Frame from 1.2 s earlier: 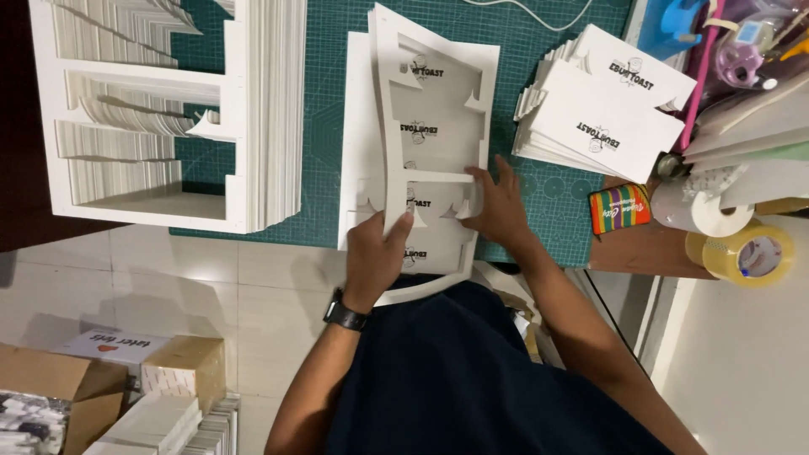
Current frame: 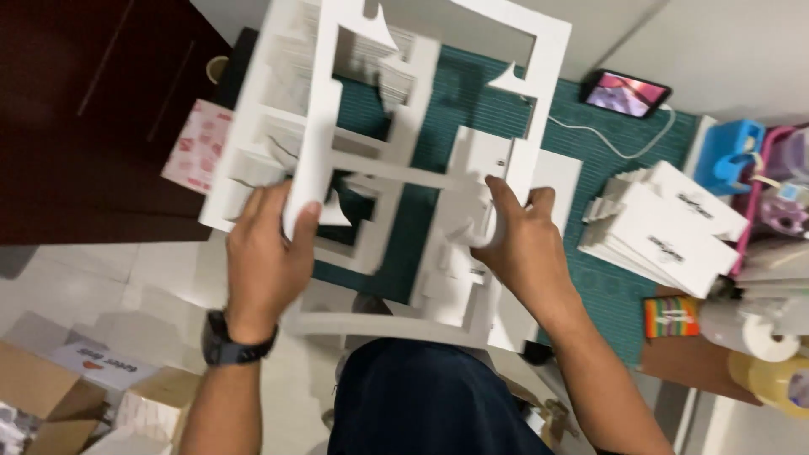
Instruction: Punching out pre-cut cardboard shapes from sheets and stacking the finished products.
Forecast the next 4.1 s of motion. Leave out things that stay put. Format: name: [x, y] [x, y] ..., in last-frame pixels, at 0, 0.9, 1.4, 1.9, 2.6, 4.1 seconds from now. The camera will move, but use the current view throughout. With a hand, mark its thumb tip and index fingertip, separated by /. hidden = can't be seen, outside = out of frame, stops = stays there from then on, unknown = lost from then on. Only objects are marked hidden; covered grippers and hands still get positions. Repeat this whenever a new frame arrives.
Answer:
white cardboard offcut frames: [411, 174] [309, 121] [317, 125] stops
left hand: [314, 202]/[302, 191] [232, 122]/[225, 113] [258, 142]/[265, 101] [248, 158]/[265, 108] [250, 161]/[265, 104] [247, 154]/[264, 107]
right hand: [481, 251]/[490, 183] [356, 189]/[376, 133] [355, 190]/[377, 133] [362, 197]/[378, 139] [401, 125]/[405, 92] [384, 119]/[400, 98]

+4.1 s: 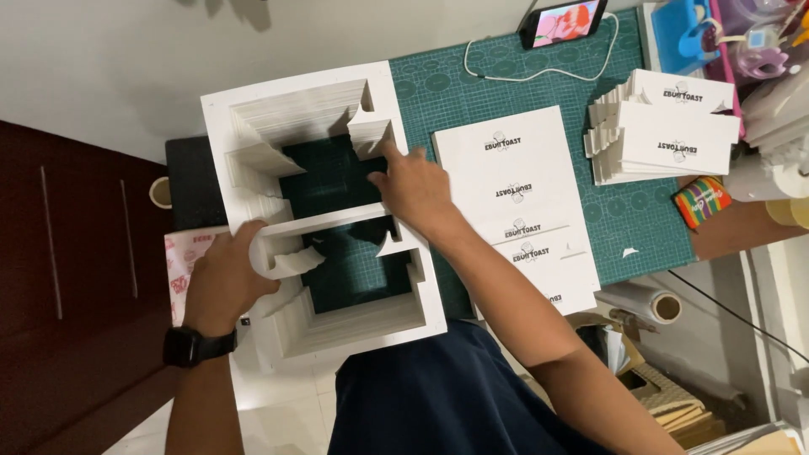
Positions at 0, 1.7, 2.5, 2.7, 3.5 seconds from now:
bunch of printed die-cut box blanks: [538, 269] [721, 134] [694, 116] stops
left hand: [277, 284]/[264, 229] [412, 306]/[363, 280] [603, 173]/[626, 141] [602, 130]/[621, 94] [600, 145]/[598, 108]
right hand: [382, 176]/[384, 148] [727, 175]/[728, 162] [702, 179]/[689, 197] [702, 245]/[689, 249] [683, 229]/[676, 231]

